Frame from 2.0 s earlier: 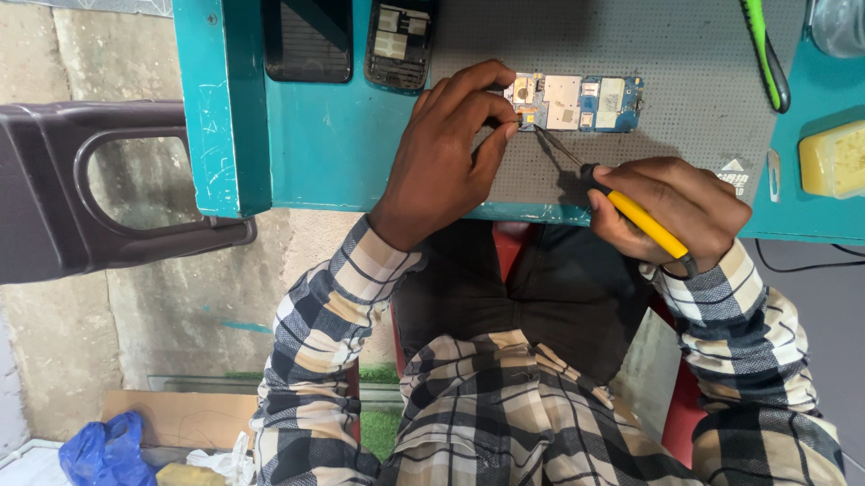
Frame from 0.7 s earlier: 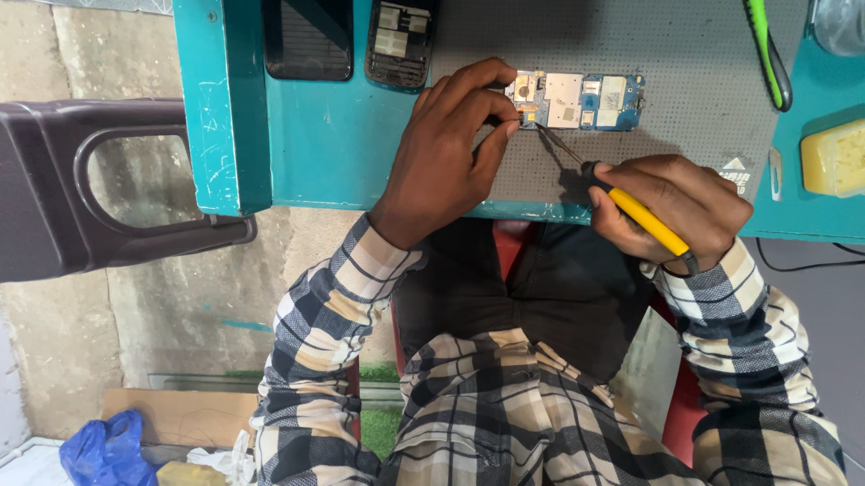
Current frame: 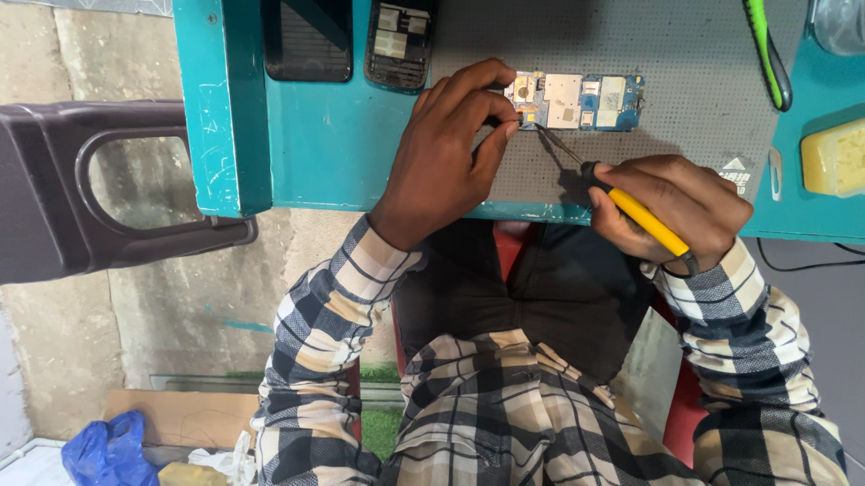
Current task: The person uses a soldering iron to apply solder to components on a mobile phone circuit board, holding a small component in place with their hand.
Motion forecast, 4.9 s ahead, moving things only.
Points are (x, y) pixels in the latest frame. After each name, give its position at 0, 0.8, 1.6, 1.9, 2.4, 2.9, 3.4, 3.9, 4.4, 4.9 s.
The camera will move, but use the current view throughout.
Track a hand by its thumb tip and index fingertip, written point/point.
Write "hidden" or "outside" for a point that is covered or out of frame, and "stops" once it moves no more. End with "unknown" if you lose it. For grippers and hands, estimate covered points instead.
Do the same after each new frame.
tiny metal phone component: hidden hidden hidden hidden hidden hidden (523, 113) (521, 111) (451, 117) (356, 115)
left hand: (510, 132)/(507, 122) (511, 129)/(508, 117) (513, 127)/(508, 117) (513, 127)/(508, 117) (514, 125)/(509, 116) (514, 125)/(509, 116) (512, 125)/(508, 116) (509, 125)/(502, 112) (452, 125)/(437, 128) (364, 119)/(352, 124)

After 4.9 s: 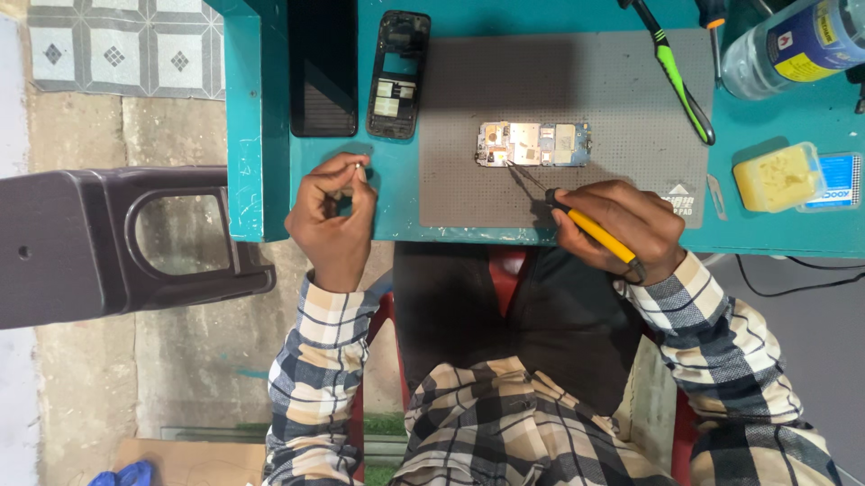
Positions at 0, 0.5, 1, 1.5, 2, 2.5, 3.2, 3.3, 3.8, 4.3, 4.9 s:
short thin solder wire: hidden hidden hidden hidden hidden (460, 76) (459, 130) (455, 127) (421, 140) (448, 223) (502, 152)
left hand: (365, 171)/(355, 174) (355, 181)/(357, 163) (371, 94)/(374, 83) outside outside (449, 80)/(450, 65) (440, 136)/(462, 120) (436, 132)/(455, 116) (408, 147)/(423, 138) (439, 228)/(442, 216) (493, 150)/(505, 136)

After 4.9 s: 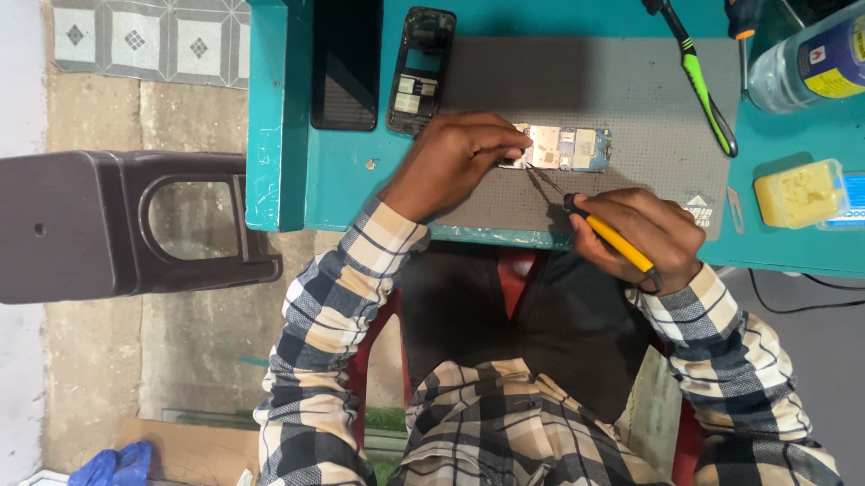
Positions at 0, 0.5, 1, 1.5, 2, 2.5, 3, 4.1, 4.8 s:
left hand: (516, 154)/(529, 141) (520, 144)/(525, 133) (519, 146)/(522, 136) (518, 147)/(523, 139) (517, 145)/(522, 137) (489, 107)/(492, 90) (440, 74)/(445, 53) stops

